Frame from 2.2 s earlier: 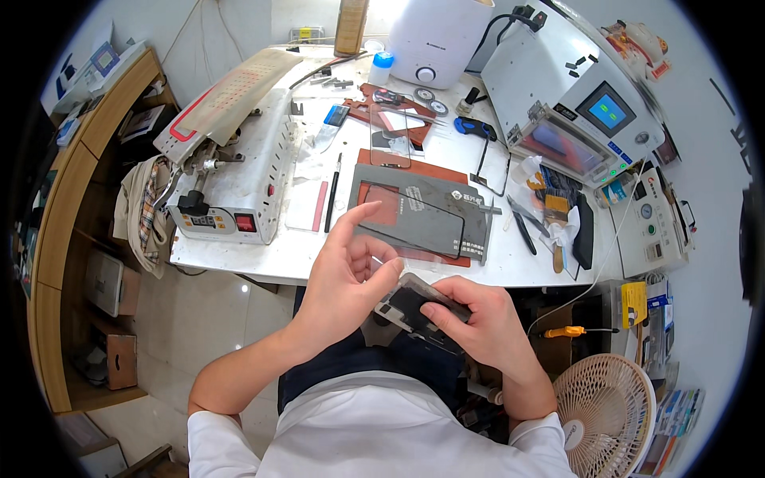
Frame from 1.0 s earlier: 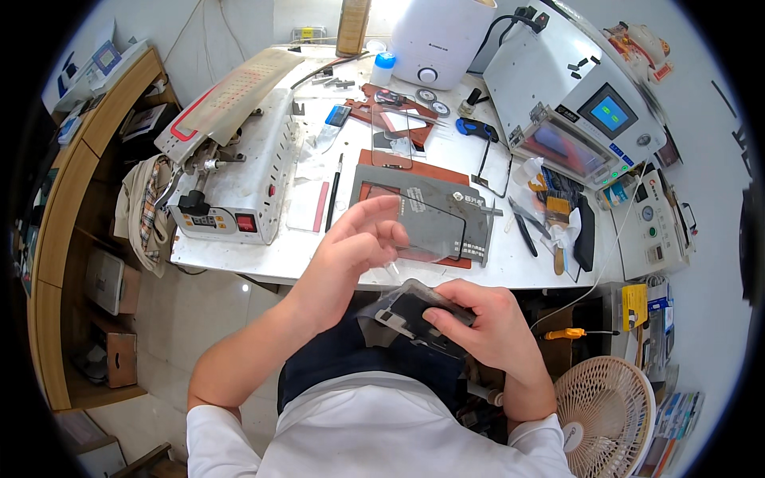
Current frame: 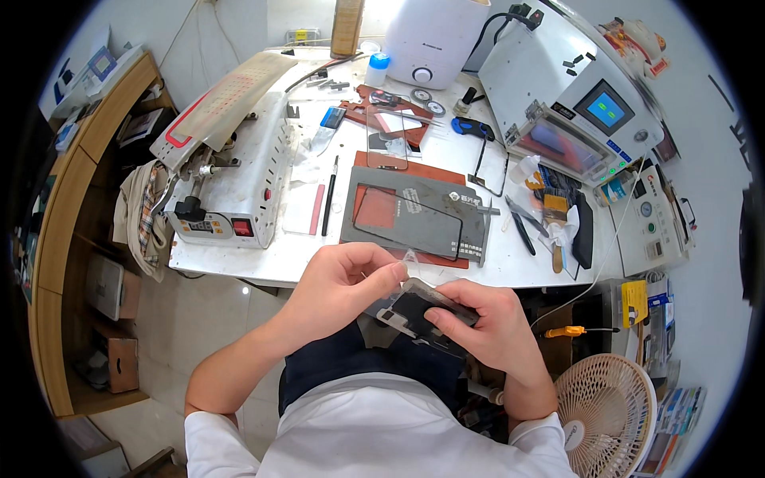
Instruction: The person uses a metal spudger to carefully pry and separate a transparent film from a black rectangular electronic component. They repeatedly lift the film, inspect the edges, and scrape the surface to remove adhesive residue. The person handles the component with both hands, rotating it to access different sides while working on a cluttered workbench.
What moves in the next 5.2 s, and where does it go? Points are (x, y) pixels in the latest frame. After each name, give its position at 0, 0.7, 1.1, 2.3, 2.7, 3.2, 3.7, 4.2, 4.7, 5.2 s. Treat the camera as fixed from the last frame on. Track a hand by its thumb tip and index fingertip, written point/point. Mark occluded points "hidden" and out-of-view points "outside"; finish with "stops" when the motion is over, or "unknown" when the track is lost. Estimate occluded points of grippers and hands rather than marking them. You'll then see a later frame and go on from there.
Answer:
black phone screen panel: (422, 315) (423, 311) (422, 312) (344, 314) (355, 276) (358, 248) (367, 248) (385, 239) stops
thin metal spudger: (486, 231) (486, 231) (486, 231) (486, 231) (472, 249) (448, 276) (448, 280) (441, 284) (488, 270) (474, 247)
transparent plastic film: (404, 265) (403, 260) (404, 260) (403, 288) (409, 243) (407, 239) (413, 238) (425, 240) (431, 235) (423, 237)
left hand: (398, 272)/(400, 279) (397, 267)/(396, 275) (398, 269)/(400, 262) (334, 289)/(346, 278) (358, 266)/(357, 243) (363, 246)/(360, 209) (373, 245)/(365, 206) (377, 271)/(397, 219) (374, 269)/(401, 213) (372, 279)/(396, 223)
right hand: (432, 318)/(431, 300) (430, 311)/(433, 300) (429, 313)/(433, 302) (457, 330)/(447, 314) (484, 229)/(483, 213) (432, 275)/(441, 256) (414, 265)/(434, 259) (410, 290)/(430, 276) (461, 269)/(466, 250) (443, 254)/(440, 231)

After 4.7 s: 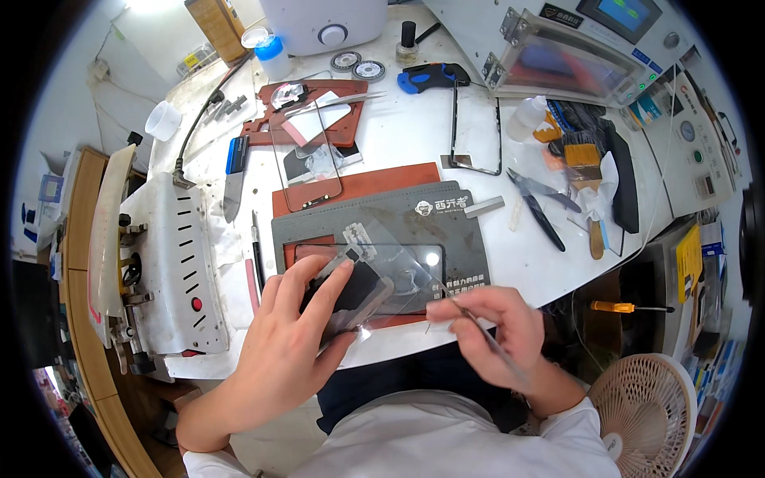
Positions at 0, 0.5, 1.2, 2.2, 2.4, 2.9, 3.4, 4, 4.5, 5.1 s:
thin metal spudger: (484, 335) (457, 302) (461, 320) (461, 302) (469, 294) (467, 298) (466, 284) (470, 278) stops
left hand: (344, 339)/(348, 267) (342, 354)/(347, 281) (384, 374)/(375, 310) (374, 377)/(375, 314) stops
right hand: (451, 322)/(451, 300) (421, 307)/(408, 280) (428, 332)/(425, 306) (428, 322)/(423, 294) (428, 323)/(424, 297) (424, 326)/(423, 301) (422, 311)/(421, 293) (422, 314)/(419, 293) (426, 306)/(422, 291) (425, 304)/(423, 292)

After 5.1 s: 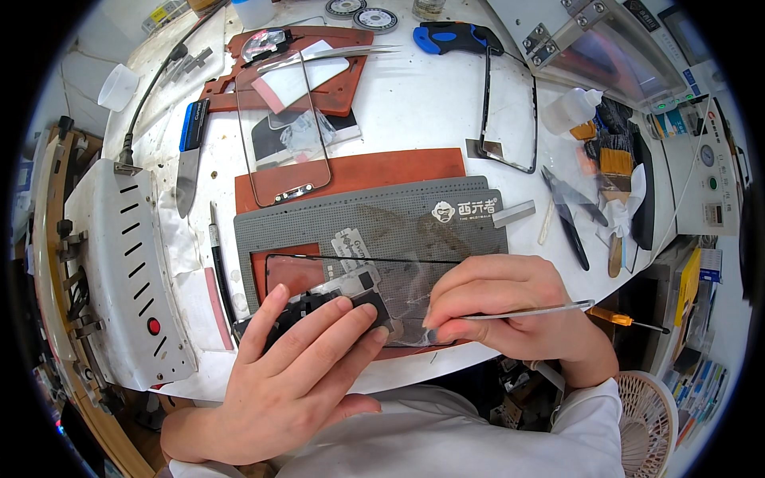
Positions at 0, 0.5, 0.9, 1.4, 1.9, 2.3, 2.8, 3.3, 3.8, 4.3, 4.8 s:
black phone screen panel: (314, 313) (325, 321) (337, 322) stops
thin metal spudger: (508, 314) (501, 335) (495, 349) (493, 353) (493, 360) (504, 343) (474, 341) (462, 341) (460, 341) (460, 347) (467, 352)
transparent plastic film: (408, 299) (407, 300) (408, 300) (408, 300) (409, 302) (411, 300) (399, 277) stops
left hand: (366, 406)/(370, 339) (376, 405)/(374, 337) (392, 408)/(377, 336) (396, 410)/(372, 336) (401, 418)/(371, 335) (401, 412)/(371, 335) (402, 409)/(374, 330) (402, 407)/(376, 330) (400, 403)/(378, 327) (407, 409)/(373, 333) unknown
right hand: (439, 335)/(436, 320) (435, 342)/(436, 323) (429, 342)/(433, 327) (429, 337)/(432, 327) (431, 340)/(435, 330) (446, 332)/(448, 320) (405, 326)/(410, 306) (401, 323)/(402, 304) (401, 324)/(399, 306) (405, 327)/(403, 309) (414, 331)/(410, 316)

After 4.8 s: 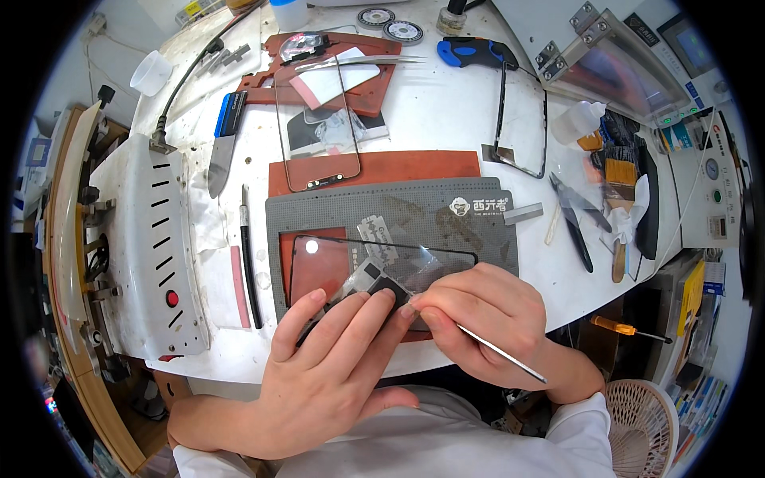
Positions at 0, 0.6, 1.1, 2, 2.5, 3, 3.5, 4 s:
thin metal spudger: (477, 338) (482, 341) (489, 339) (495, 336) (497, 335) (505, 318) (507, 320) (509, 297)
right hand: (427, 317)/(426, 301) (435, 322)/(433, 304) (439, 325)/(440, 307) (444, 325)/(444, 309) (446, 325)/(444, 310) (451, 317)/(446, 303) (453, 317)/(446, 305) (448, 310)/(448, 298)

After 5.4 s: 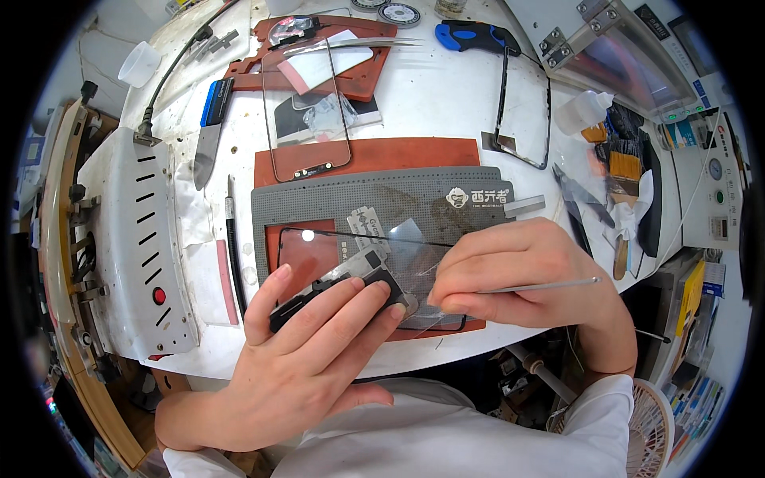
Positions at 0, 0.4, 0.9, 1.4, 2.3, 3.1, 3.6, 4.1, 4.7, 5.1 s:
black phone screen panel: (342, 298) (342, 297) (347, 290) (348, 303) (314, 322) (422, 367) (430, 370) (449, 360) (459, 355) (452, 344)
thin metal spudger: (512, 288) (523, 271) (542, 216) (518, 258) (541, 257) (552, 278) stops
transparent plastic film: (415, 269) (416, 269) (422, 263) (420, 277) (379, 312) (293, 383) (326, 388) (329, 395) (333, 418) (317, 390)
left hand: (386, 401)/(384, 314) (385, 402)/(383, 316) (398, 390)/(391, 304) (381, 361)/(369, 294) (296, 371)/(296, 325) (306, 414)/(253, 290) (311, 384)/(295, 312) (297, 374)/(310, 344) (348, 430)/(333, 399) (347, 409)/(322, 349)
right hand: (446, 309)/(444, 295) (450, 297)/(445, 283) (482, 210)/(457, 213) (450, 234)/(445, 203) (505, 239)/(505, 216) (498, 354)/(485, 324) (465, 373)/(486, 308) (491, 367)/(525, 297) (511, 354)/(530, 292) (514, 335)/(508, 299)

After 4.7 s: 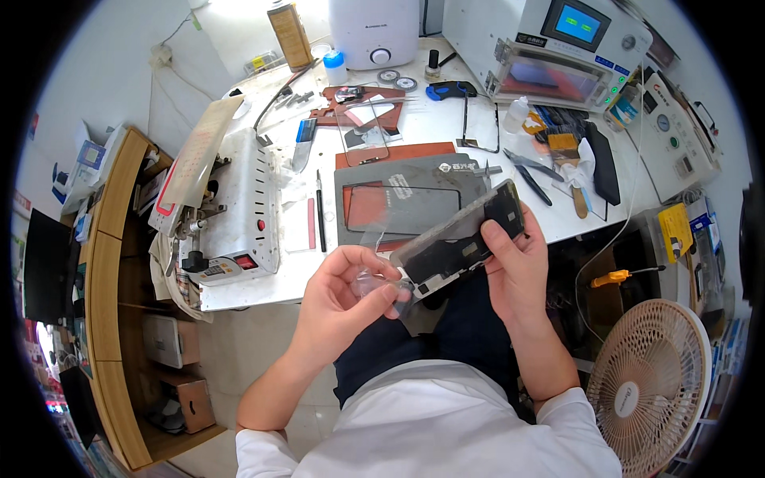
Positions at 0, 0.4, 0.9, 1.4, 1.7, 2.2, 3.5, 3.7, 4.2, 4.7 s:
black phone screen panel: (459, 241) (453, 233) (453, 235) (453, 233) (452, 226) (449, 224) (382, 193) (400, 190) (403, 197) (380, 195)
transparent plastic film: (380, 282) (370, 267) (374, 256) (376, 259) (380, 260) (374, 255) (311, 270) (332, 277) (392, 262) (388, 274)
left hand: (390, 293)/(381, 264) (389, 284)/(376, 234) (385, 276)/(349, 209) (378, 265)/(372, 227) (368, 260)/(373, 229) (376, 269)/(364, 227) (317, 289)/(301, 254) (342, 293)/(313, 237) (398, 278)/(389, 261) (368, 289)/(373, 267)
right hand: (485, 223)/(491, 197) (484, 213)/(479, 202) (483, 214)/(477, 203) (485, 210)/(477, 201) (488, 205)/(481, 196) (483, 204)/(477, 193) (397, 160)/(400, 126) (423, 151)/(424, 120) (397, 159)/(404, 152) (371, 149)/(368, 157)

